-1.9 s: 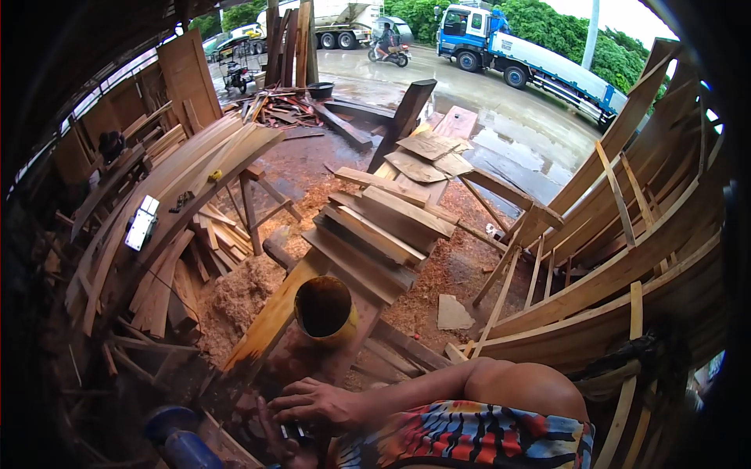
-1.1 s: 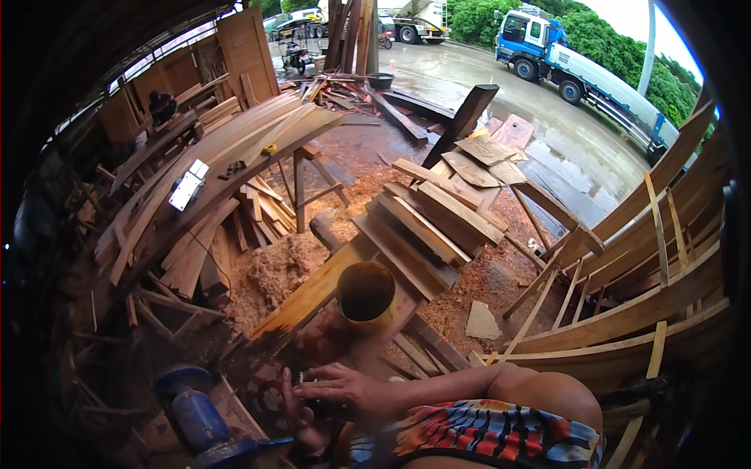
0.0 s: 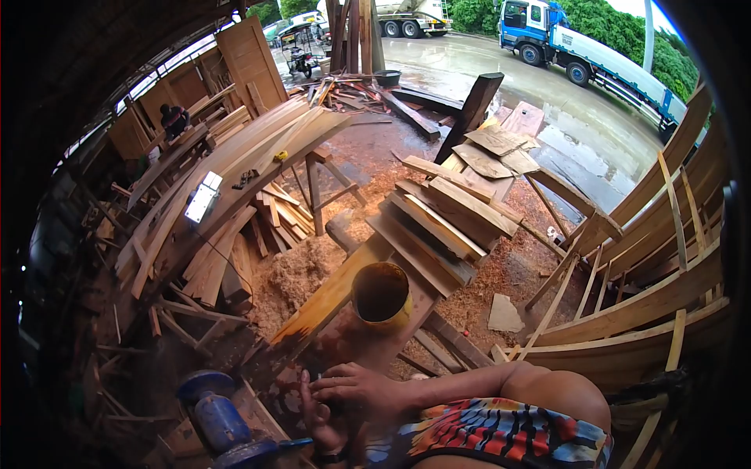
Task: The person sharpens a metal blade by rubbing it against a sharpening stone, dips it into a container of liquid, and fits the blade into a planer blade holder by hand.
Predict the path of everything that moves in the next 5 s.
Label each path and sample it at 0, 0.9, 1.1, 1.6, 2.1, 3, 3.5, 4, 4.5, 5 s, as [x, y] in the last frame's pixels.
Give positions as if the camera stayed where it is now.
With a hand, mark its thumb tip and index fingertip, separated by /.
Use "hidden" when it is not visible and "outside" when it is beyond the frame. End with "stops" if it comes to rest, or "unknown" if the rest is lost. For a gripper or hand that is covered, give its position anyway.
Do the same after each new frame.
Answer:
left hand: [321, 409]/[306, 372] [324, 403]/[308, 371] [323, 401]/[307, 373] [319, 401]/[308, 371] [321, 393]/[315, 372] [315, 392]/[320, 374] [315, 394]/[326, 376] [315, 395]/[325, 376] [313, 396]/[326, 377] [309, 401]/[317, 374]
right hand: [348, 414]/[316, 392] [348, 412]/[319, 392] [348, 412]/[318, 391] [348, 416]/[319, 390] [347, 411]/[315, 380] [343, 408]/[313, 380] [336, 403]/[314, 379] [339, 403]/[317, 378] [341, 405]/[320, 379] [351, 407]/[321, 375]

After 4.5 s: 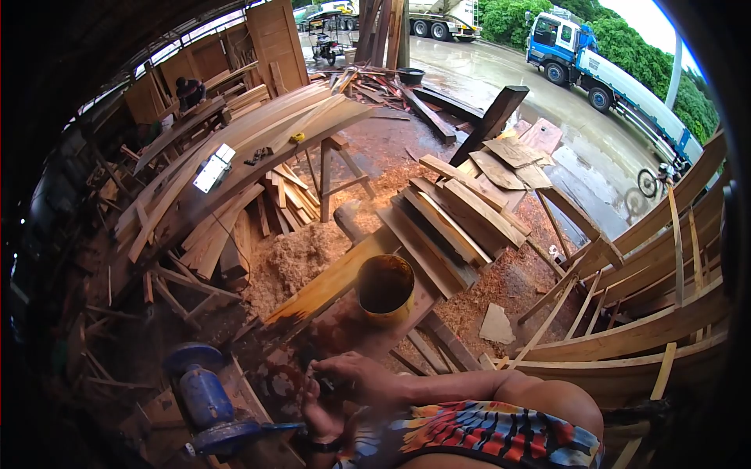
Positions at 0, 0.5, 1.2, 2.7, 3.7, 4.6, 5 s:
metal planer blade holder with blade: [327, 382] [325, 382] [323, 388] [350, 289] hidden hidden [388, 287]
left hand: [309, 381]/[323, 363] [303, 386]/[314, 359] [301, 392]/[306, 358] [324, 274]/[360, 270] [374, 294]/[376, 295] [390, 284]/[387, 284] [370, 280]/[370, 280]
right hand: [335, 394]/[317, 364] [345, 396]/[319, 360] [342, 396]/[319, 361] [433, 308]/[441, 281] [436, 312]/[442, 290] [429, 313]/[433, 289] [401, 279]/[403, 255]

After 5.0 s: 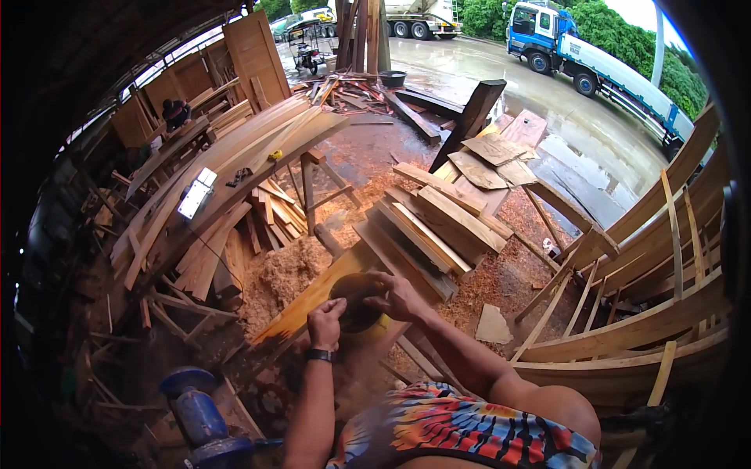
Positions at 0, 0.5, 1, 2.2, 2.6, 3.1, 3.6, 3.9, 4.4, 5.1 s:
left hand: [341, 300]/[342, 300] [338, 297]/[341, 298] [339, 295]/[339, 306] [350, 291]/[343, 310] [352, 289]/[344, 311] [353, 289]/[349, 307] [358, 288]/[349, 310] [357, 286]/[348, 310] [360, 289]/[359, 291] [359, 287]/[358, 296]

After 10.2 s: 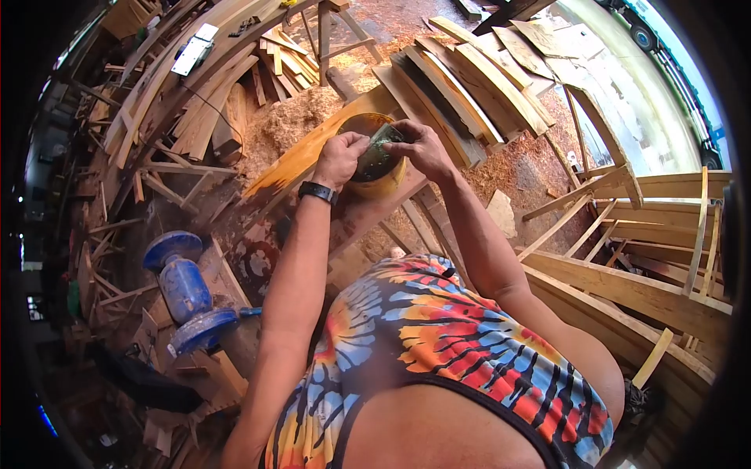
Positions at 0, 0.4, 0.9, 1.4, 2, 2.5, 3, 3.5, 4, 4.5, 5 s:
metal planer blade holder with blade: [379, 145] [378, 146] [377, 147] [377, 147] [369, 141] [362, 136] [367, 143] [362, 136] [364, 131] [301, 245] [304, 252]
left hand: [367, 139]/[370, 143] [365, 136]/[370, 142] [360, 150]/[361, 150] [352, 141]/[353, 145] [313, 164]/[314, 169] [290, 191]/[293, 193] [291, 189]/[293, 193] [281, 192]/[284, 197] [266, 206]/[267, 205] [303, 262]/[276, 246] [299, 265]/[288, 258]
right hand: [386, 147]/[388, 133] [387, 147]/[388, 132] [387, 145]/[386, 133] [389, 143]/[388, 130] [371, 157]/[372, 155] [360, 135]/[345, 119] [365, 143]/[351, 126] [368, 129]/[358, 120] [366, 126]/[361, 109] [309, 236]/[306, 223] [318, 253]/[316, 235]

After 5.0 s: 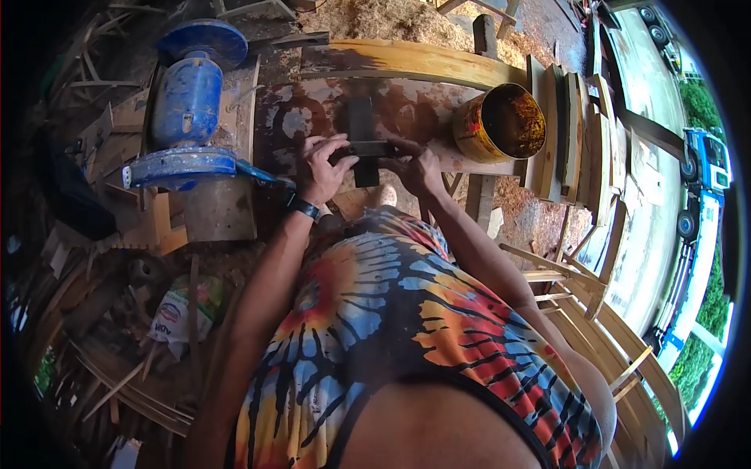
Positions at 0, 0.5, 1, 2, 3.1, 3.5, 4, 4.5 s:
metal planer blade holder with blade: [368, 149] [363, 155] [355, 140] [342, 111] [349, 121] [352, 131] [356, 110] [359, 111]
left hand: [353, 158]/[346, 143] [356, 164]/[340, 145] [353, 146]/[330, 128] [343, 114]/[319, 97] [347, 128]/[320, 117] [357, 140]/[330, 128] [361, 112]/[338, 103] [360, 121]/[336, 105]
right hand: [384, 161]/[391, 142] [380, 169]/[384, 148] [369, 150]/[375, 129] [353, 124]/[362, 106] [352, 134]/[360, 111] [363, 144]/[368, 123] [369, 124]/[377, 102] [370, 125]/[381, 107]

